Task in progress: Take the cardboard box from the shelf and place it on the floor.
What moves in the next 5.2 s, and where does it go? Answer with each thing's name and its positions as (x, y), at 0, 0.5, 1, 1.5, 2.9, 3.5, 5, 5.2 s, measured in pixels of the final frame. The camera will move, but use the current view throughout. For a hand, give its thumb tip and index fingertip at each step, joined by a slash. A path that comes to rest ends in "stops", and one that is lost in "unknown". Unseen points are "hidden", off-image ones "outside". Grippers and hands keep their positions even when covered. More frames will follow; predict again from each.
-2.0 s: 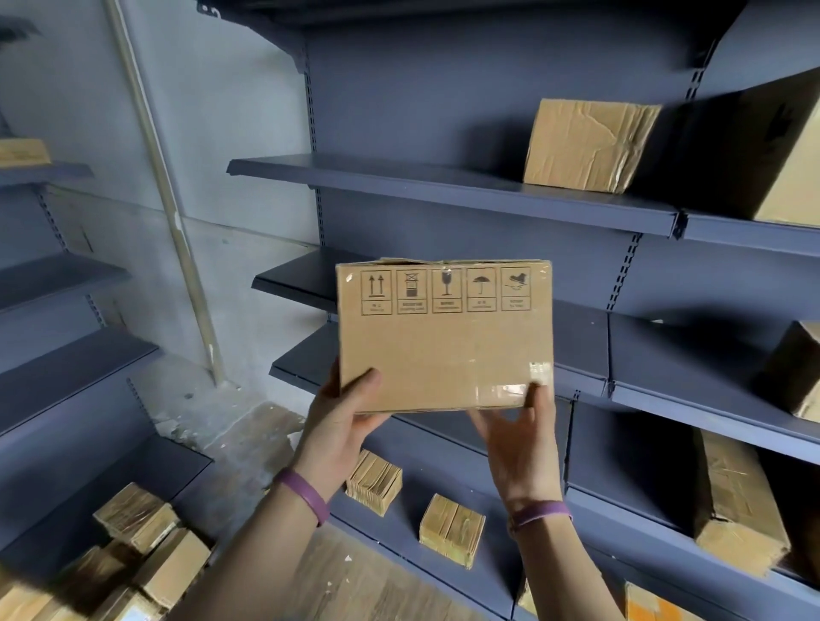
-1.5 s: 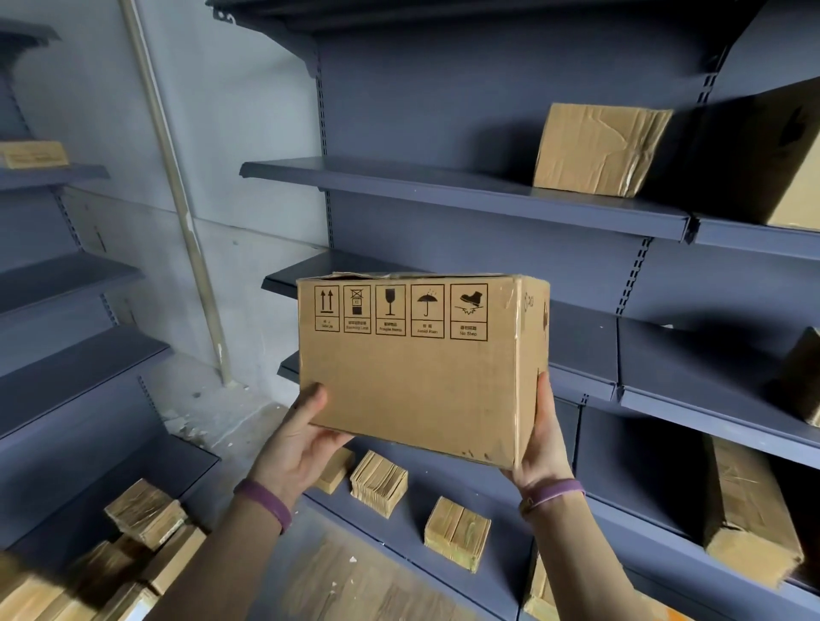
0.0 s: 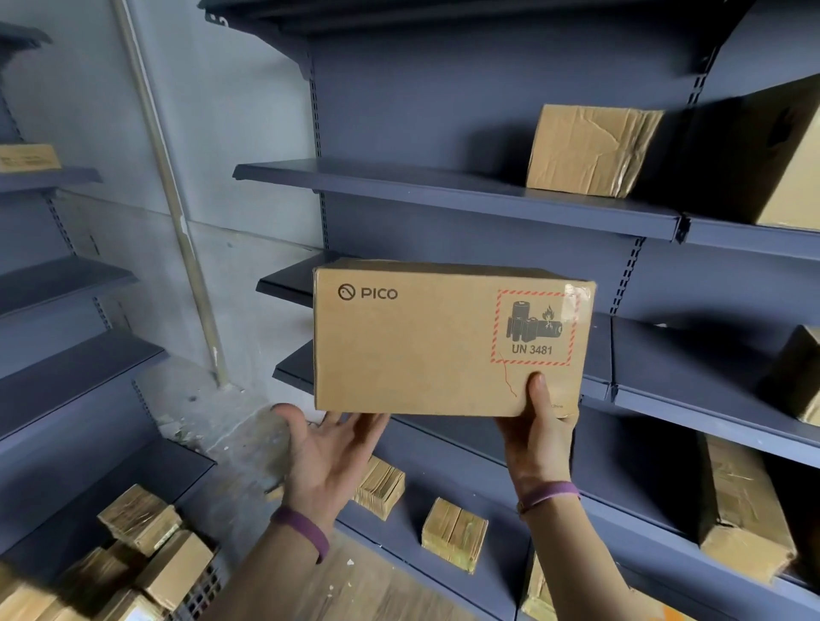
PICO cardboard box with shipping labels: (452, 339) (414, 348) (406, 355) (442, 359) (389, 388) (496, 462) hidden hidden
left hand: (292, 400)/(361, 365) (362, 374)/(378, 370) (316, 374)/(348, 375) (356, 360)/(366, 353) (294, 336)/(345, 359) (417, 368)/(459, 412) unknown
right hand: (527, 378)/(536, 374) (491, 390)/(509, 387) (560, 368)/(508, 375) (532, 381)/(518, 380) (491, 365)/(460, 380) (646, 497)/(589, 502) unknown

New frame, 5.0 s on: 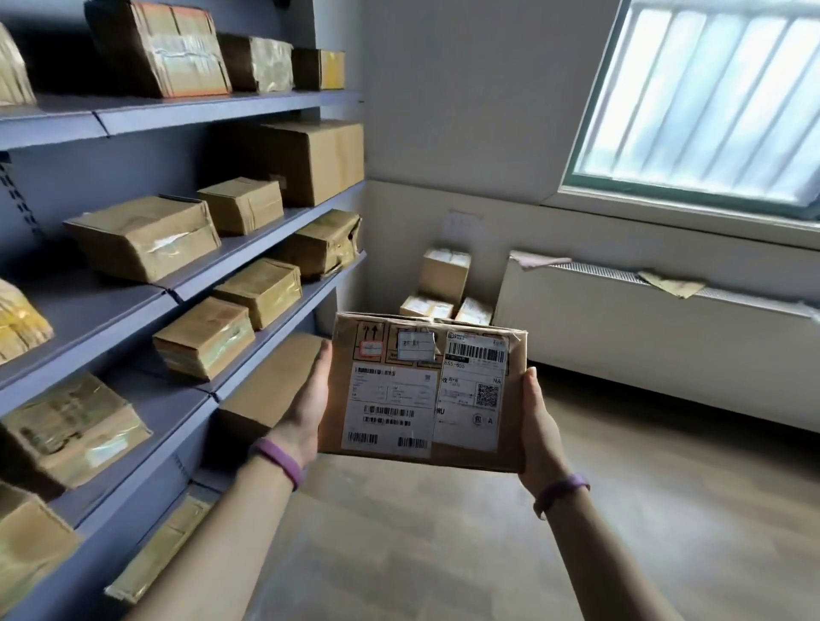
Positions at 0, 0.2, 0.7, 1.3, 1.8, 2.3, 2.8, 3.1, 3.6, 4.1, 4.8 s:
PICO cardboard box with shipping labels: (424, 392) (436, 328) (466, 263) (469, 210) (477, 208) (498, 223) (504, 242) (500, 248) (491, 252) (491, 250) (492, 233)
left hand: (330, 332)/(376, 352) (358, 280)/(397, 301) (415, 226)/(436, 246) (429, 191)/(447, 203) (449, 192)/(464, 208) (478, 206)/(488, 225) (499, 224)/(495, 235) (505, 229)/(499, 240) (501, 237)/(497, 243) (496, 244)/(498, 242) (480, 215)/(478, 217)
right hand: (527, 367)/(489, 379) (523, 316)/(491, 326) (524, 252)/(504, 269) (508, 201)/(496, 213) (512, 204)/(501, 209) (531, 221)/(519, 228) (522, 246)/(523, 260) (508, 254)/(505, 266) (494, 261)/(491, 263) (494, 260)/(490, 266) (487, 216)/(485, 221)

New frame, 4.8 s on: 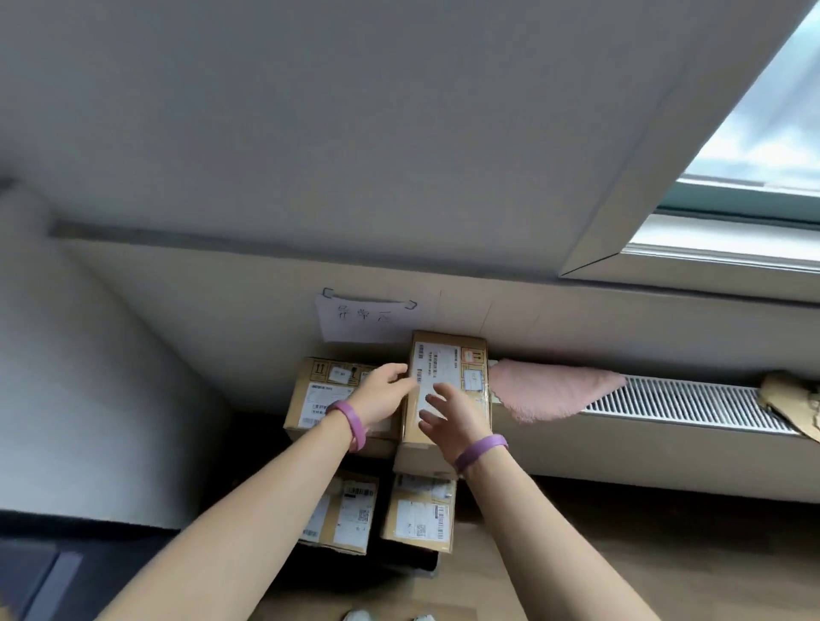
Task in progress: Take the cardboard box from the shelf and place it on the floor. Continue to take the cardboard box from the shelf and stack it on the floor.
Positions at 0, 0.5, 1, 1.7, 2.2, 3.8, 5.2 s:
left hand: (411, 378)/(405, 363) (225, 424)/(207, 406) unknown
right hand: (432, 386)/(427, 386) (251, 394)/(257, 371) outside unknown

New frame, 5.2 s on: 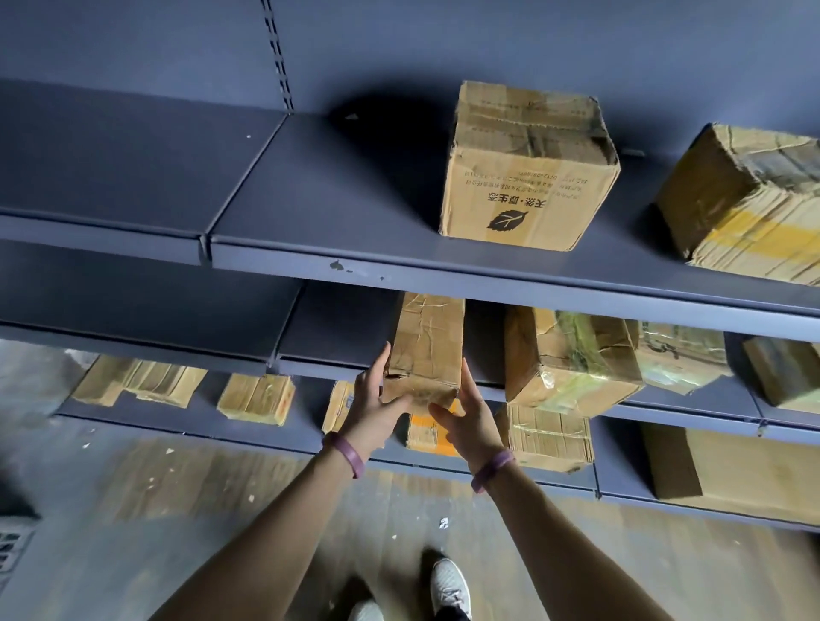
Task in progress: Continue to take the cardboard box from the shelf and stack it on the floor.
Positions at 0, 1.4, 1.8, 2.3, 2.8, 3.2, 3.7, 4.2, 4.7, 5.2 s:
long narrow taped cardboard box: (427, 348) (363, 411) (377, 383) (374, 382) (358, 388) (349, 385) (354, 409) (357, 391) (360, 376) (359, 372)
left hand: (414, 393)/(388, 343) (212, 409)/(252, 401) (212, 376)/(235, 379) (236, 348)/(245, 385) (217, 362)/(234, 374) (211, 419)/(222, 389) (213, 443)/(206, 411) (216, 395)/(210, 367) (190, 346)/(203, 382) (207, 393)/(197, 370)
right hand: (433, 409)/(447, 354) (425, 408)/(389, 412) (398, 408)/(384, 406) (407, 418)/(410, 408) (514, 383)/(485, 388) (483, 411)/(500, 376) (486, 379)/(484, 388) (502, 406)/(488, 406) (489, 426)/(485, 397) (503, 378)/(477, 387)

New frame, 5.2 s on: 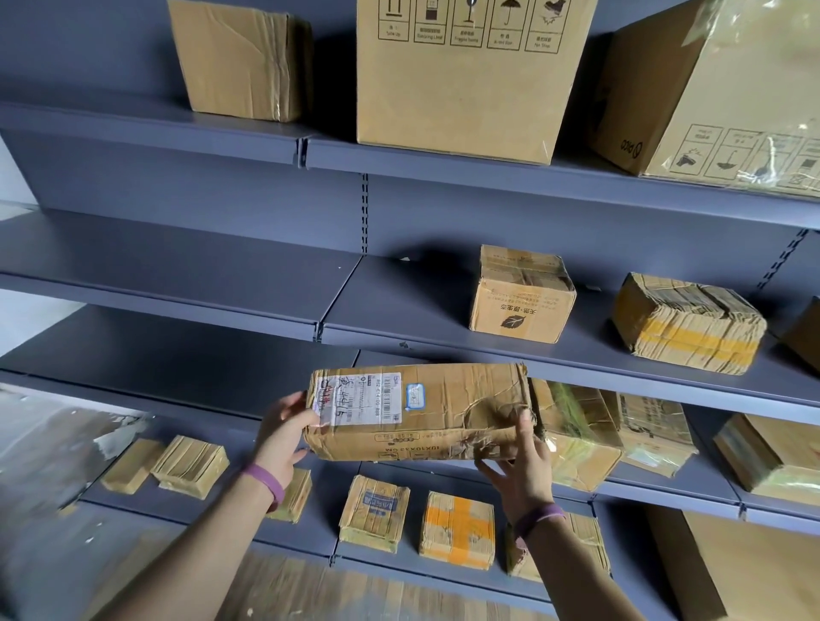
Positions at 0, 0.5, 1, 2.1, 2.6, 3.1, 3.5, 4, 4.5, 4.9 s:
long narrow taped cardboard box: (419, 411) (439, 414) (591, 451) outside outside outside outside outside outside outside
left hand: (319, 417)/(317, 400) (340, 398)/(348, 385) (479, 390)/(501, 405) outside outside outside outside outside outside outside
right hand: (518, 406)/(499, 429) (526, 441)/(513, 444) (689, 520)/(696, 518) outside outside outside outside outside outside outside

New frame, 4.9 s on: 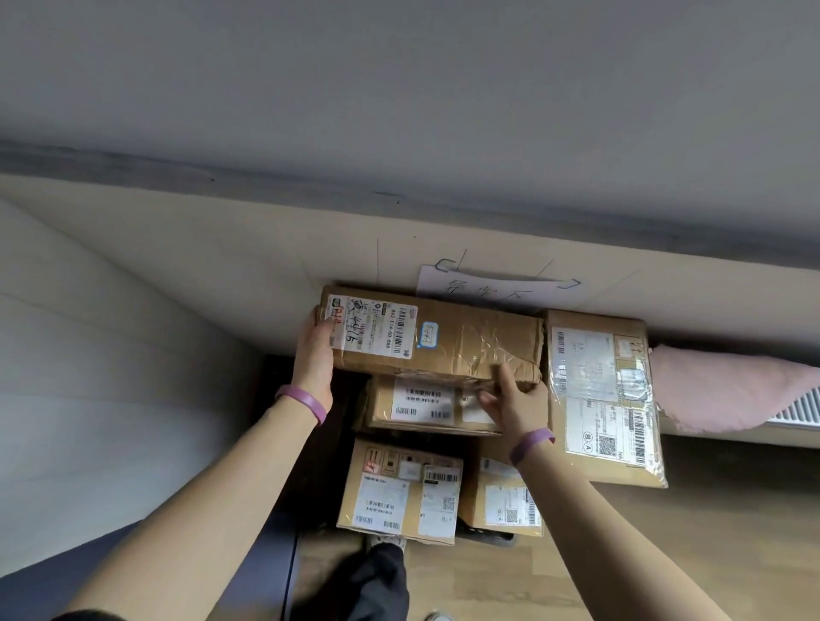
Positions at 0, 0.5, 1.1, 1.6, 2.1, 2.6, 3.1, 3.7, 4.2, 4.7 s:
left hand: (333, 318)/(346, 308) (327, 322)/(334, 313) (328, 322)/(341, 331) (348, 298)/(372, 313) outside/(207, 550) unknown
right hand: (489, 363)/(498, 379) (491, 360)/(497, 369) (489, 359)/(487, 370) (499, 317)/(488, 310) (409, 491)/(388, 396) unknown

